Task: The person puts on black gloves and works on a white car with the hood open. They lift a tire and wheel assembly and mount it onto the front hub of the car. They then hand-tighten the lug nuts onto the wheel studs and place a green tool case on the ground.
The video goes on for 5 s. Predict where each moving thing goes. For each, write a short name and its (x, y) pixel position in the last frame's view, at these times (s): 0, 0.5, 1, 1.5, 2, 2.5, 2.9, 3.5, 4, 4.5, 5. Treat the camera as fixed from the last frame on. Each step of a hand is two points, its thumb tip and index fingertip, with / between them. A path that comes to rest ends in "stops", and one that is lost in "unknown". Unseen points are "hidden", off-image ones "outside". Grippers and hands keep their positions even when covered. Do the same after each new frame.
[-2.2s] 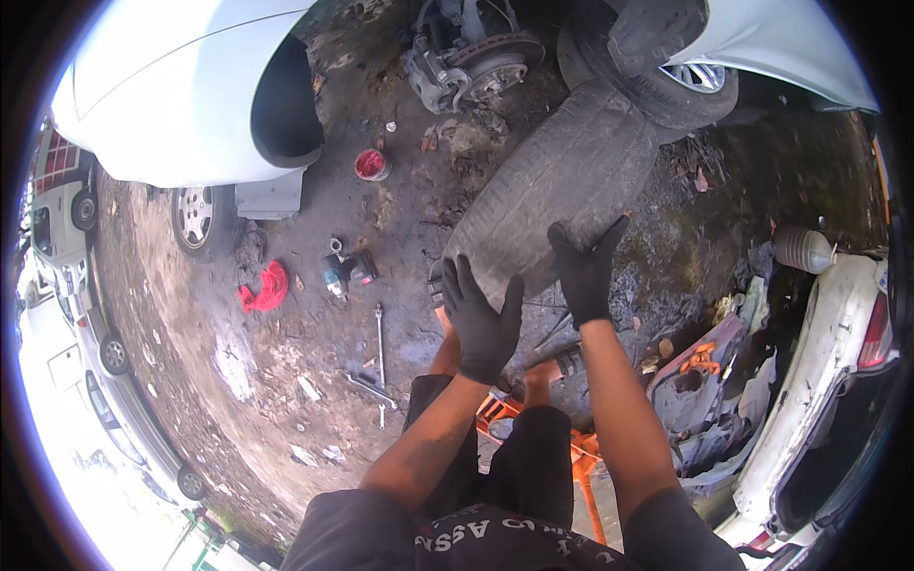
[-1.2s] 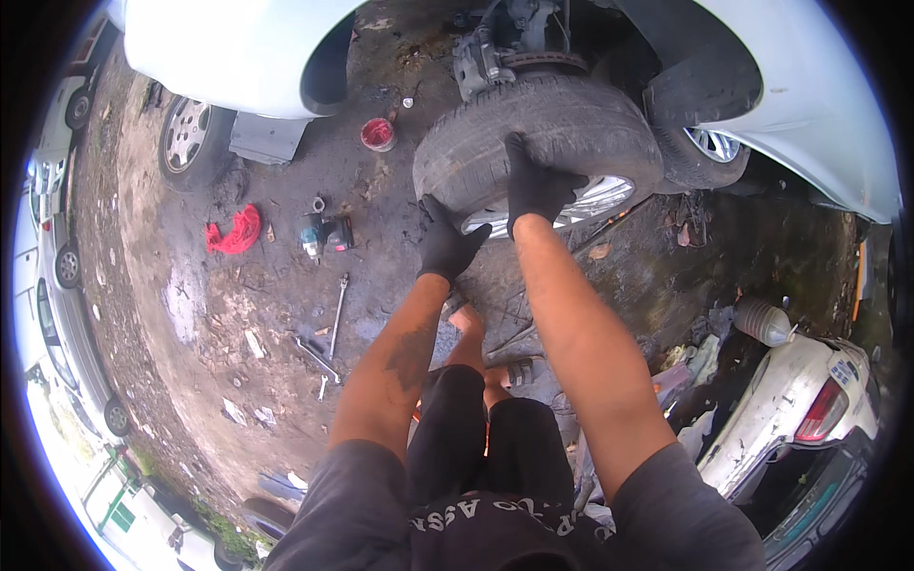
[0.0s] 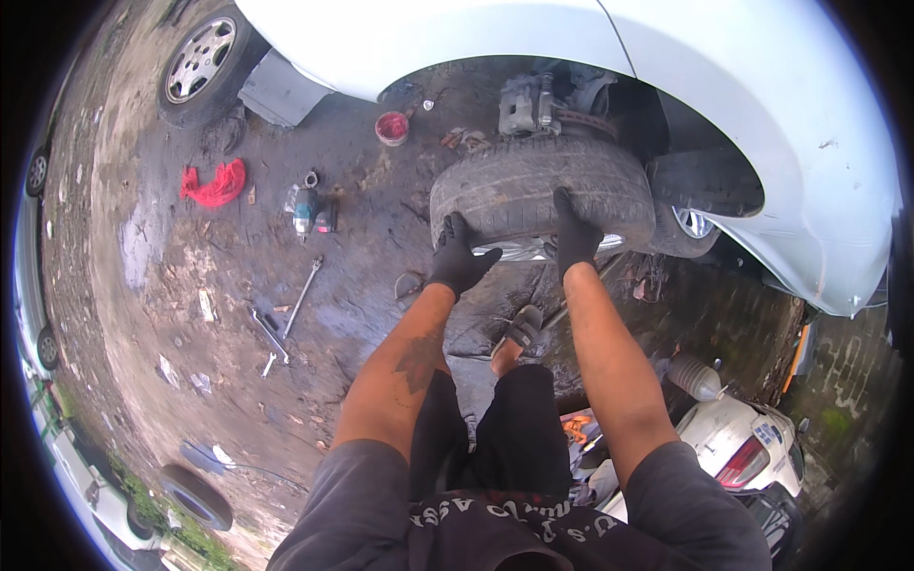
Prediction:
tire on silver alloy wheel: (543, 200) (542, 208) (518, 214) (543, 180) (540, 174) (548, 154) (535, 133) (542, 135) (532, 132) (541, 126) (550, 123)
left hand: (496, 252)/(450, 214) (497, 244)/(451, 215) (468, 236)/(431, 217) (430, 245)/(442, 226) (429, 239)/(433, 226) (455, 205)/(445, 195) (401, 179)/(416, 160) (440, 163)/(428, 148) (439, 173)/(419, 160) (448, 165)/(426, 146) (462, 159)/(440, 143)
right hand: (553, 192)/(587, 221) (565, 203)/(585, 211) (635, 255)/(621, 256) unknown

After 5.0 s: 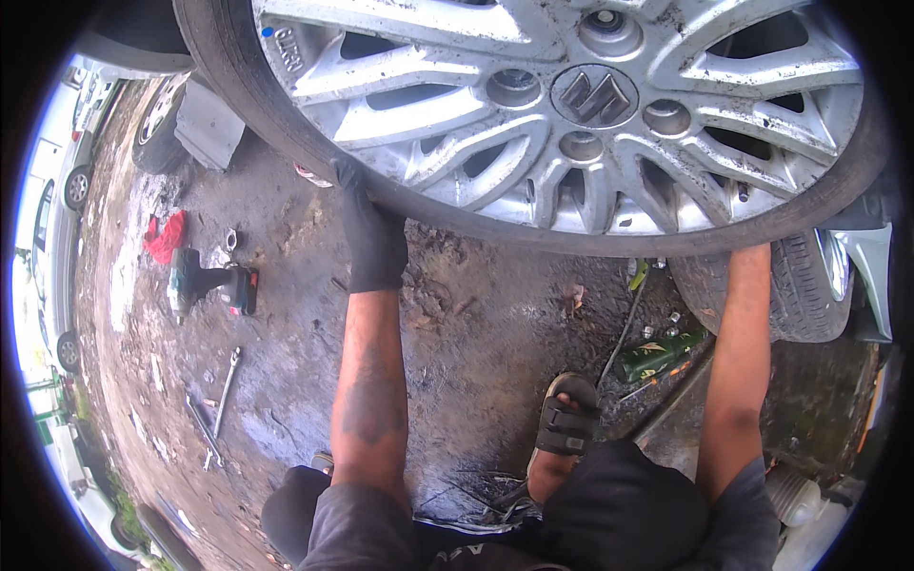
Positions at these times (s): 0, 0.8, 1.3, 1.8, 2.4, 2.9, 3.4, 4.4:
tire on silver alloy wheel: (571, 89) (579, 87) (570, 87) (553, 97) (580, 89) (600, 87) (590, 66) (554, 57)
chrome lug nut: (647, 331) (647, 331) (647, 331) (647, 331) (641, 301) (632, 262) (634, 209) (617, 43)
left hand: (399, 184)/(352, 156) (342, 151)/(367, 139) (339, 143)/(364, 126) (342, 142)/(347, 136) (383, 180)/(398, 177) (398, 196)/(437, 195) (517, 185)/(569, 219) (479, 151)/(585, 181)

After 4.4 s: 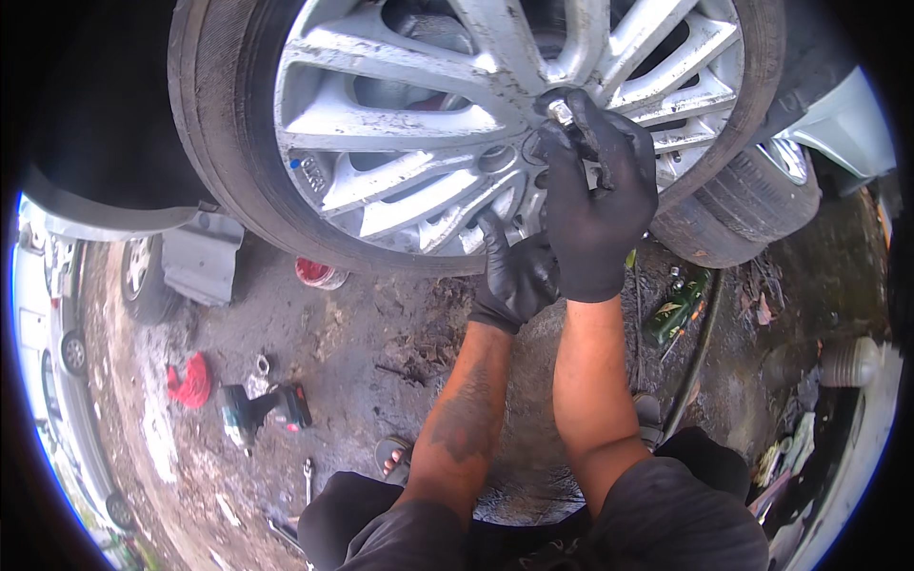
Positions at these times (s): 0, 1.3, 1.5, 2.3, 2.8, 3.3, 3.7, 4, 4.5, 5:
left hand: (472, 216)/(562, 205) (493, 207)/(557, 185) (465, 209)/(564, 176) (473, 205)/(520, 170) (478, 208)/(529, 175) (484, 203)/(530, 172) (474, 208)/(529, 179) (474, 205)/(528, 177) (466, 200)/(545, 162) (487, 201)/(546, 180)
right hand: (552, 136)/(583, 103) (564, 133)/(590, 111) (554, 124)/(577, 103) (557, 114)/(583, 99) (541, 135)/(559, 103) (546, 133)/(576, 105) (543, 129)/(571, 105) (538, 125)/(571, 111) (550, 133)/(575, 108) (553, 127)/(577, 103)

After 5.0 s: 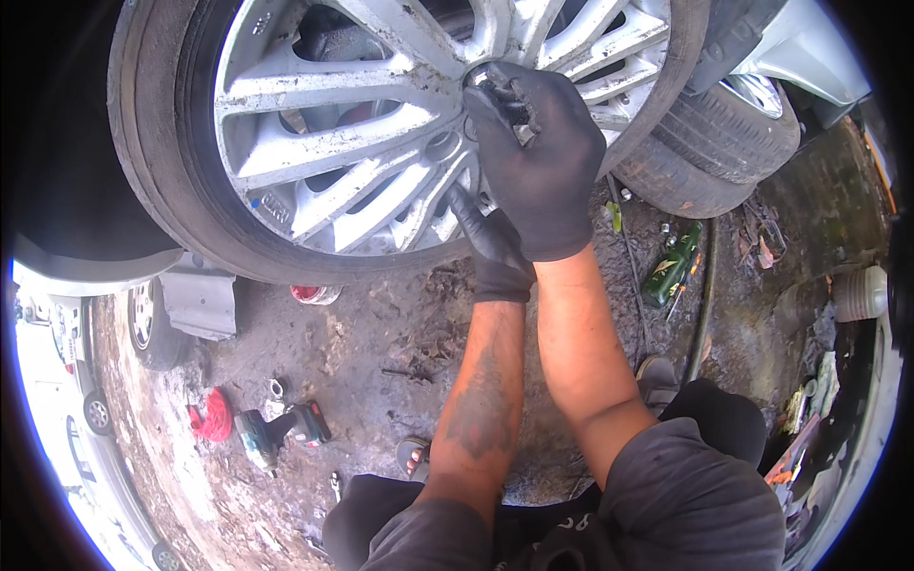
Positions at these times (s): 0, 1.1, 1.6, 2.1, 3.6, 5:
left hand: (446, 188)/(504, 157) (423, 195)/(496, 138) (424, 195)/(494, 141) unknown
right hand: (480, 99)/(498, 71) (476, 100)/(491, 70) (468, 97)/(495, 76) (488, 99)/(505, 73) (471, 99)/(497, 74) (665, 241)/(668, 235)

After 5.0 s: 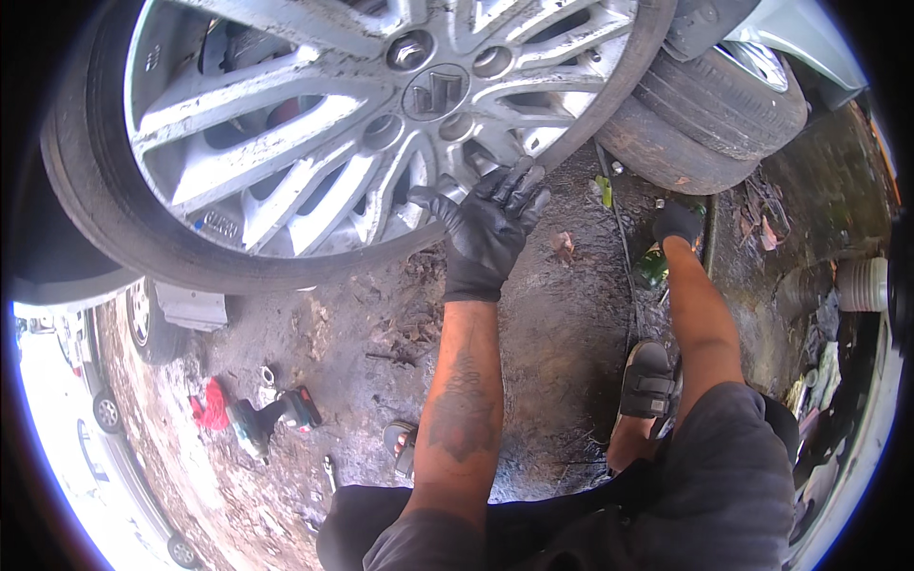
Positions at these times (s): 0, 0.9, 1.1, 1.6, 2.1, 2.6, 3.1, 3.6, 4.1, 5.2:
tire on silver alloy wheel: (393, 100) (409, 87) (415, 86) (410, 95) stops
chrome lug nut: hidden (491, 159) (402, 164) (455, 137) (443, 123) (450, 119) (442, 124) (443, 123) (444, 122) (456, 120)
left hand: (408, 191)/(509, 166) (394, 174)/(477, 131) (397, 167)/(475, 119) (396, 170)/(467, 117) (389, 166)/(457, 112) (393, 167)/(461, 114) (393, 167)/(461, 114) (398, 164)/(466, 113) (391, 165)/(459, 113) (400, 175)/(472, 114)
right hand: (665, 218)/(668, 211) (509, 147)/(501, 133) (424, 156)/(428, 124) (464, 141)/(485, 120) (448, 135)/(470, 117) (453, 130)/(476, 120) (448, 133)/(471, 118) (455, 122)/(477, 117) (452, 135)/(475, 120) (477, 106)/(456, 130)

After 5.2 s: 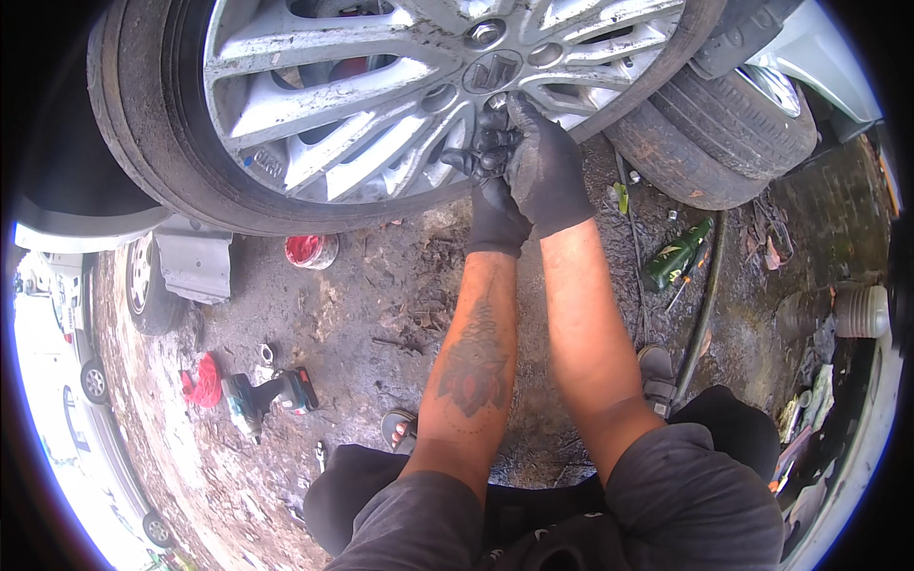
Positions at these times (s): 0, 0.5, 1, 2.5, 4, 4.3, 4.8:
tire on silver alloy wheel: (450, 77) (431, 75) (416, 77) (434, 73) (439, 71) (429, 69) (423, 77)
chrome lug nut: (673, 216) (673, 216) (673, 216) (599, 82) (534, 52) (526, 49) (525, 52)
left hand: (428, 154)/(504, 104) (434, 152)/(511, 116) (445, 144)/(511, 138) (442, 148)/(522, 138) (434, 157)/(511, 125) (434, 158)/(517, 142) (447, 153)/(528, 151)
right hand: (514, 95)/(490, 116) (502, 96)/(490, 123) (544, 122)/(529, 132) (586, 96)/(608, 73) (532, 63)/(558, 48) (546, 47)/(557, 77) (623, 173)/(628, 173)

